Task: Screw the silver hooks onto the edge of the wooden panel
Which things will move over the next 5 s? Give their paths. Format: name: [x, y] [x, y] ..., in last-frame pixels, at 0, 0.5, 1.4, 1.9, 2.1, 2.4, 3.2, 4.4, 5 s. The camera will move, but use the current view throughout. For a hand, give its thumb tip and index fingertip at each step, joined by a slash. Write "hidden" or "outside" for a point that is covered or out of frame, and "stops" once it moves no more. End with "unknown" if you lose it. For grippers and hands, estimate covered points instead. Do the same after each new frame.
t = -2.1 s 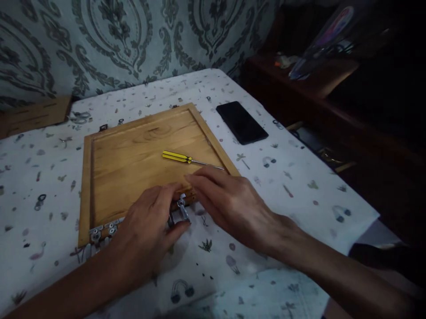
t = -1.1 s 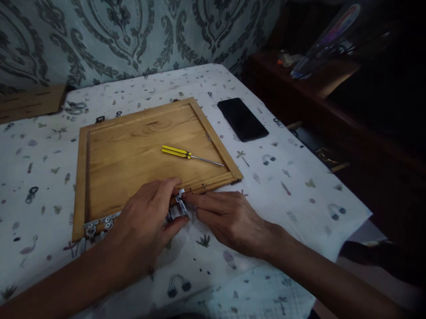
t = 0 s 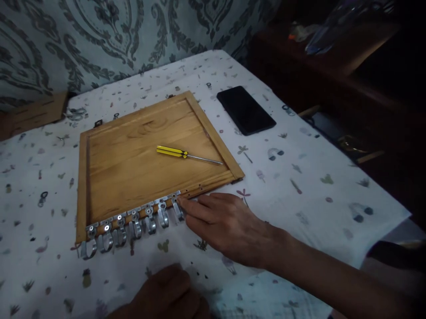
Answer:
left hand: [206, 290]/[190, 314] [202, 282]/[197, 304] unknown
right hand: [191, 215]/[189, 221] [193, 217]/[190, 223] [193, 212]/[188, 220] [194, 208]/[169, 211] [199, 206]/[169, 207] [194, 208]/[172, 209] [194, 208]/[177, 212] [193, 210]/[183, 217] [190, 210]/[189, 220]

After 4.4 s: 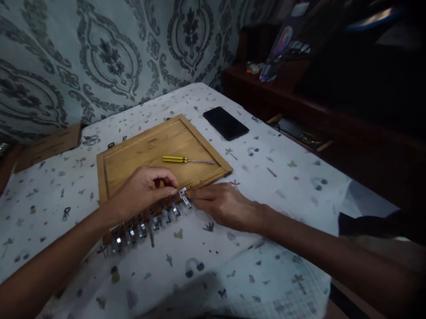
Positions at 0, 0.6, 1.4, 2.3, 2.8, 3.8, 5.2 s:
left hand: [176, 188]/[175, 190] [183, 191]/[183, 195] [186, 194]/[187, 201] [185, 194]/[187, 196] [186, 196]/[188, 197] [181, 189]/[184, 183] [195, 215]/[181, 194]
right hand: [199, 198]/[192, 208] [197, 200]/[197, 210] stops

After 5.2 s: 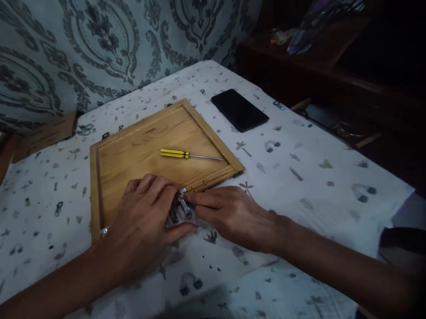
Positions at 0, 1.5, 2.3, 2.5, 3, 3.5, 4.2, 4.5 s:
left hand: [194, 222]/[178, 197] [132, 221]/[128, 194] [73, 186]/[80, 183] [79, 173]/[77, 170] [76, 156]/[71, 154] [72, 157]/[73, 156] [64, 157]/[66, 158] [87, 151]/[84, 151]
right hand: [196, 209]/[200, 219] [200, 204]/[194, 216] [202, 202]/[181, 209] [202, 201]/[174, 207] [200, 206]/[190, 214] stops

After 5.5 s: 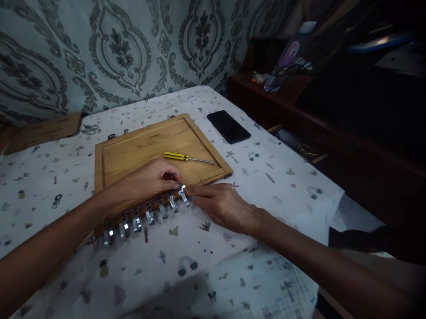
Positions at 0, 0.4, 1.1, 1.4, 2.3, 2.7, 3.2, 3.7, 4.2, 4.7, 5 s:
yellow-handled screwdriver: [186, 158] [186, 158] [186, 158] [186, 158] [186, 158] [186, 158] [186, 158] [182, 156] [187, 159] [197, 139] [210, 157]
left hand: [178, 185]/[179, 188] [179, 187]/[180, 191] [183, 190]/[178, 189] [184, 190]/[179, 189] [186, 205]/[174, 198] [187, 203]/[175, 202] [188, 204]/[178, 198] stops
right hand: [199, 197]/[190, 207] [200, 197]/[192, 207] [198, 198]/[191, 209] [198, 198]/[192, 208] [195, 201]/[190, 209] [195, 200]/[192, 210] [209, 193]/[200, 203] [179, 158]/[180, 152] [181, 160]/[178, 151] [189, 144]/[190, 136] [201, 153]/[208, 148]

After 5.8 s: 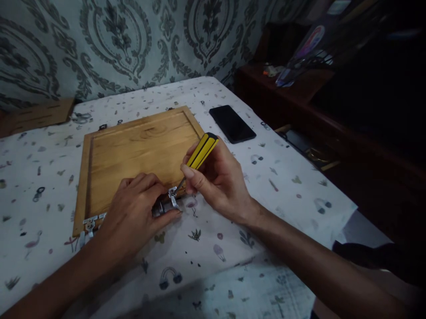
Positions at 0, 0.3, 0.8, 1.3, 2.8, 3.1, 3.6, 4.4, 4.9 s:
yellow-handled screwdriver: [192, 166] [192, 170] [186, 176] [164, 180] [137, 194] [145, 189] [147, 187] [134, 182] [131, 183]
right hand: [179, 169]/[189, 159] [174, 179]/[187, 166] [172, 186]/[186, 172] [168, 181]/[162, 163] [148, 184]/[156, 176] [158, 174]/[165, 170] [153, 174]/[165, 171] [136, 170]/[158, 163] [140, 171]/[151, 160]

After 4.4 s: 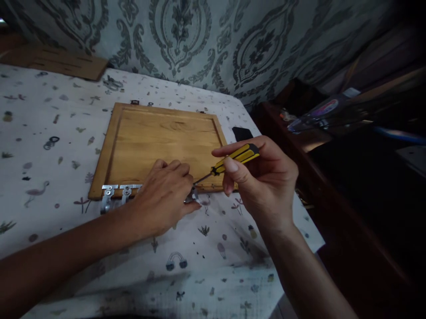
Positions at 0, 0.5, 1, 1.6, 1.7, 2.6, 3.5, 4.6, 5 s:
right hand: [220, 157]/[228, 157] [223, 159]/[225, 152] [220, 158]/[221, 142] [214, 158]/[222, 154] [212, 159]/[225, 156] [233, 156]/[235, 153] [221, 166]/[226, 144] [237, 154]/[243, 159] [227, 158]/[237, 159]

